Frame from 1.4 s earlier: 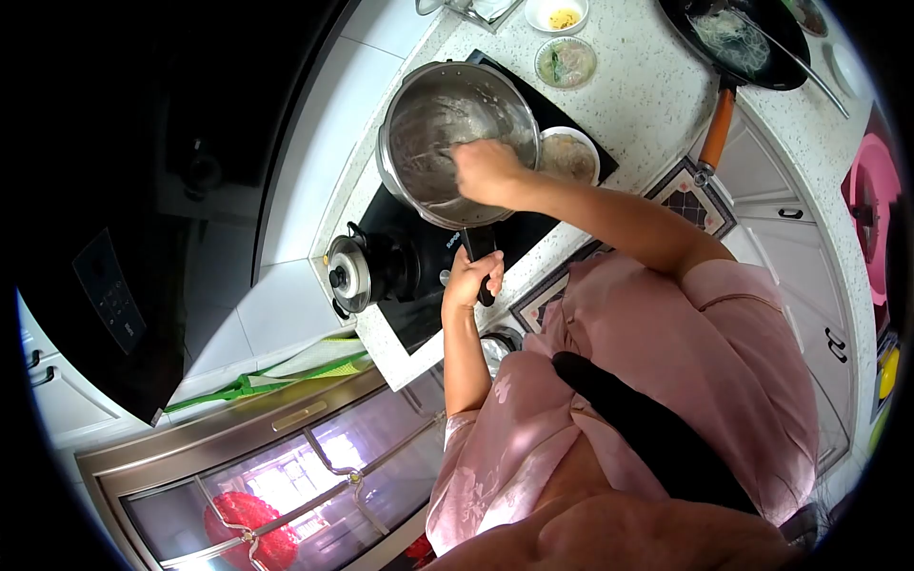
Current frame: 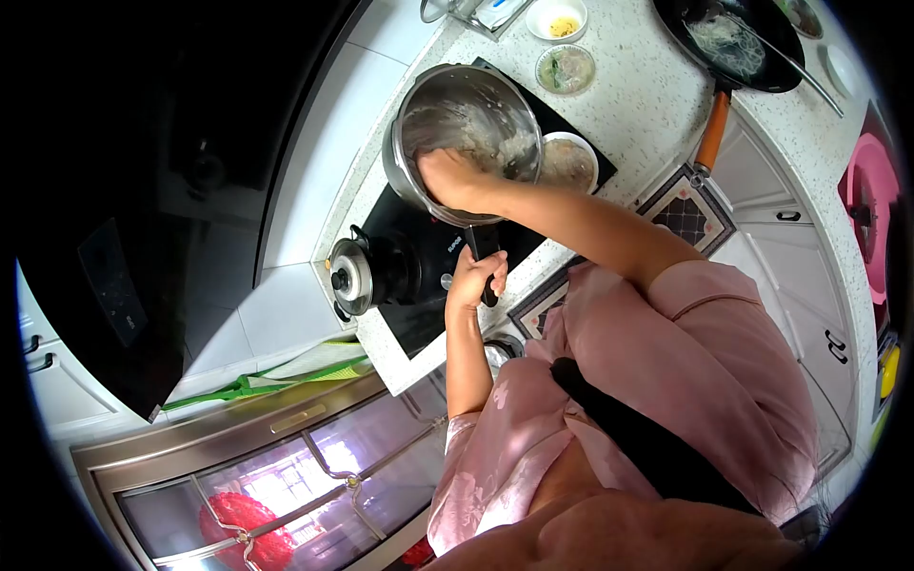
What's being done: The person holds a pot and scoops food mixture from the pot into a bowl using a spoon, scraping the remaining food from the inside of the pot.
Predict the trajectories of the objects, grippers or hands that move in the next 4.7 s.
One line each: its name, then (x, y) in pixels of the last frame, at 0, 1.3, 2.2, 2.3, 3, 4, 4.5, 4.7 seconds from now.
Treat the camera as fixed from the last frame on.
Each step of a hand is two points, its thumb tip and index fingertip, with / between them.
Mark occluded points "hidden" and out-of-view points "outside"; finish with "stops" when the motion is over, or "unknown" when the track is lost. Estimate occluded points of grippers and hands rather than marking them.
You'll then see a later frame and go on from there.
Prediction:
steel pressure cooker pot with black handle: (464, 146) (455, 145) (451, 147) (448, 148) (446, 147) (442, 149) (445, 146) (450, 146)
metal spoon: hidden (459, 121) (467, 120) (477, 126) (475, 124) (474, 129) (478, 134) (462, 122)
right hand: (435, 172)/(433, 170) (455, 104)/(462, 102) (487, 107)/(482, 100) (492, 111)/(487, 107) (494, 114)/(494, 112) (505, 130)/(499, 124) (516, 129)/(503, 122) (492, 109)/(479, 101)

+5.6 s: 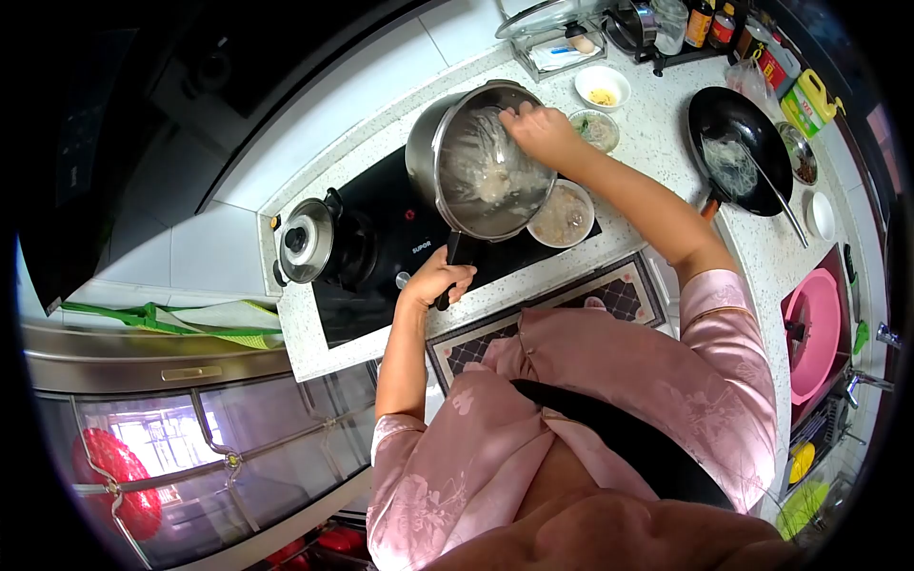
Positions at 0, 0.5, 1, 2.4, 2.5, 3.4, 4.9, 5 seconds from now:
metal spoon: (497, 131) (494, 132) (475, 134) (477, 168) (464, 168) (475, 192) (484, 170) (477, 174)
right hand: (520, 123)/(515, 116) (525, 131)/(517, 119) (502, 132)/(491, 126) (496, 165)/(509, 167) (483, 168)/(497, 172) (486, 194)/(485, 197) (492, 194)/(495, 203) (493, 195)/(498, 201)

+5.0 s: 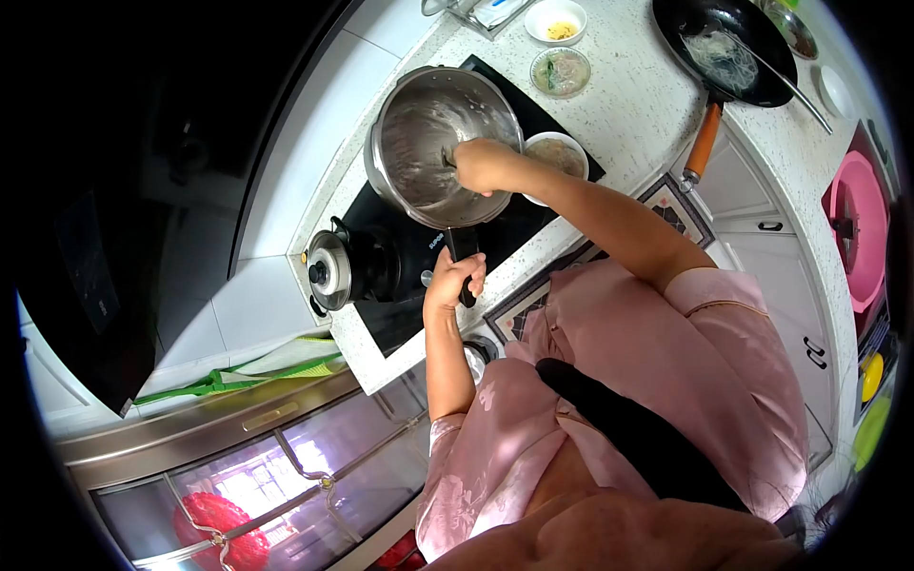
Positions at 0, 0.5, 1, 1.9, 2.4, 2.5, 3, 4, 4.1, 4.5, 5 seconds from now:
metal spoon: (448, 161) (430, 182) (405, 136) (442, 131) (435, 127) (424, 134) (447, 142) (469, 113) (469, 118) (493, 131) (556, 132)
right hand: (472, 177)/(480, 180) (447, 183)/(454, 184) (422, 138)/(417, 134) (466, 132)/(466, 130) (458, 124)/(459, 121) (446, 120)/(447, 117) (467, 135)/(470, 130) (490, 108)/(492, 109) (488, 105)/(490, 106) (514, 116)/(506, 116) (587, 117)/(587, 116)

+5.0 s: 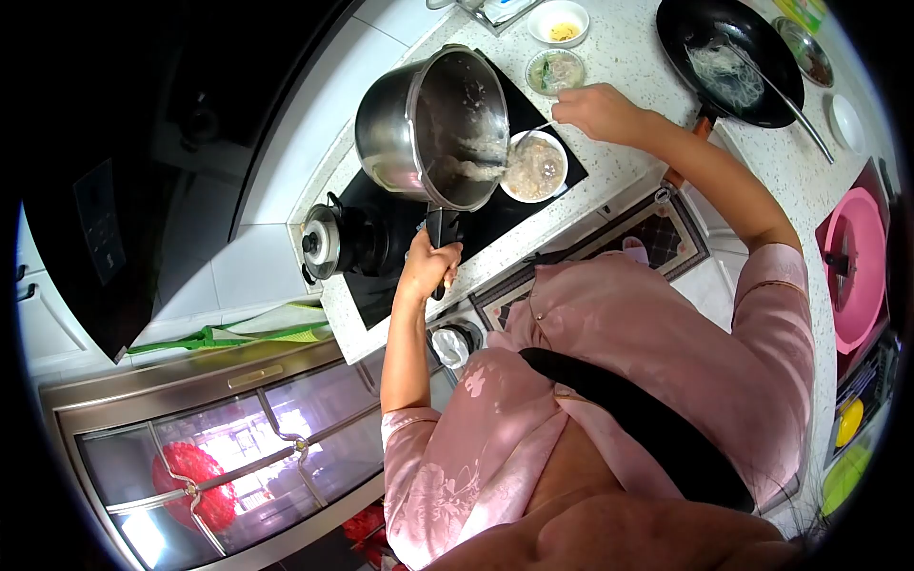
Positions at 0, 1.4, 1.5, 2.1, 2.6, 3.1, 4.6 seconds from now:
metal spoon: (534, 131) (546, 143) (542, 138) (459, 109) (449, 114) (476, 133) (461, 139)
right hand: (566, 119)/(567, 119) (583, 133)/(576, 132) (584, 130)/(576, 130) (483, 98)/(484, 100) (469, 91)/(465, 86) (494, 124)/(494, 122) (485, 121)/(481, 123)

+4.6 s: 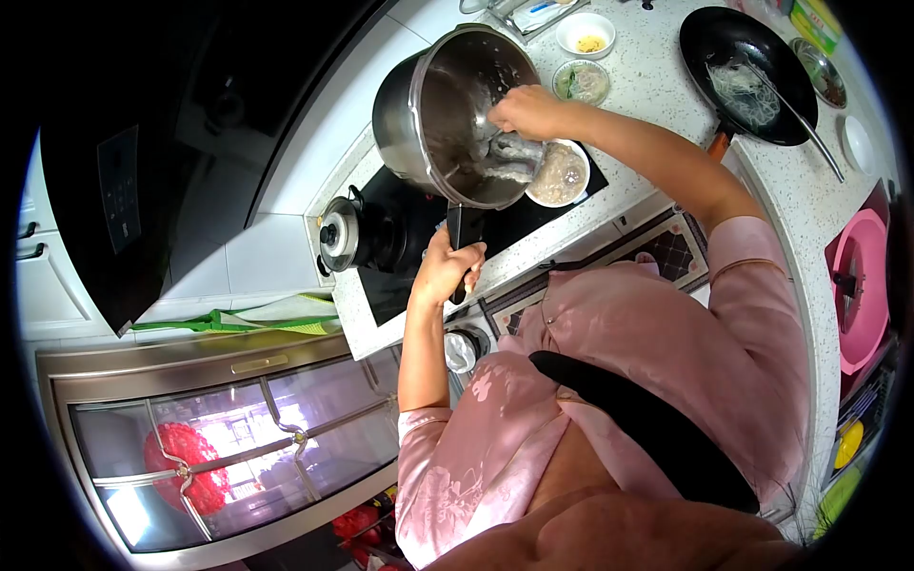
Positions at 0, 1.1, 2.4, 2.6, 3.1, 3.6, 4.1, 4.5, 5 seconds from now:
metal spoon: (488, 140) (563, 133) (565, 147) (555, 136) (485, 111) (533, 135) (556, 145) (559, 142) (565, 145)
left hand: (482, 250)/(478, 235) (466, 230)/(464, 229) (467, 229)/(466, 229) (469, 232)/(464, 230) (474, 257)/(469, 246) (462, 243)/(457, 235) (460, 224)/(453, 226) stops
right hand: (513, 124)/(509, 125) (594, 128)/(594, 126) (602, 135)/(596, 136) (592, 130)/(590, 128) (502, 100)/(499, 98) (568, 119)/(563, 120) (600, 142)/(593, 140) stops

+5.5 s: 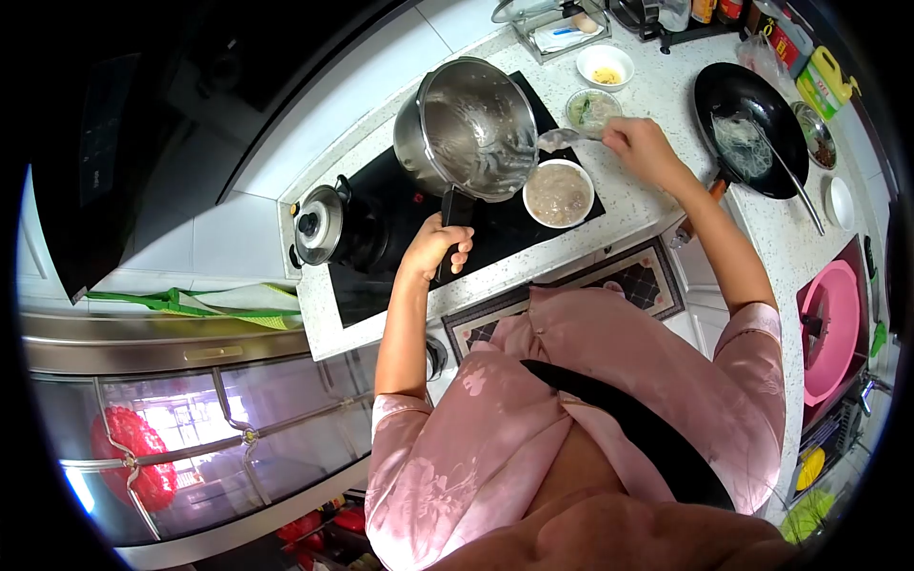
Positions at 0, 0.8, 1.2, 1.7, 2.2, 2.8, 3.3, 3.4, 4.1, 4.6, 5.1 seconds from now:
metal spoon: (570, 137) (501, 131) (568, 161) (567, 157) (571, 151) (580, 168) (513, 112) (500, 107) (491, 192) (498, 148) (515, 134)
left hand: (471, 233)/(461, 230) (458, 254)/(450, 246) (457, 255)/(452, 245) (461, 258)/(456, 252) (460, 256)/(453, 252) (464, 249)/(458, 248) (474, 256)/(469, 248) (476, 259)/(471, 249) (475, 264)/(471, 252) (474, 264)/(471, 248) (471, 260)/(466, 246)
right hand: (610, 140)/(614, 143) (529, 121)/(522, 118) (602, 153)/(602, 150) (598, 154)/(602, 153) (606, 150)/(609, 152) (613, 177)/(610, 172) (538, 112)/(539, 109) (525, 104)/(525, 100) (526, 175)/(525, 181) (524, 148)/(526, 148) (546, 131)/(542, 131)

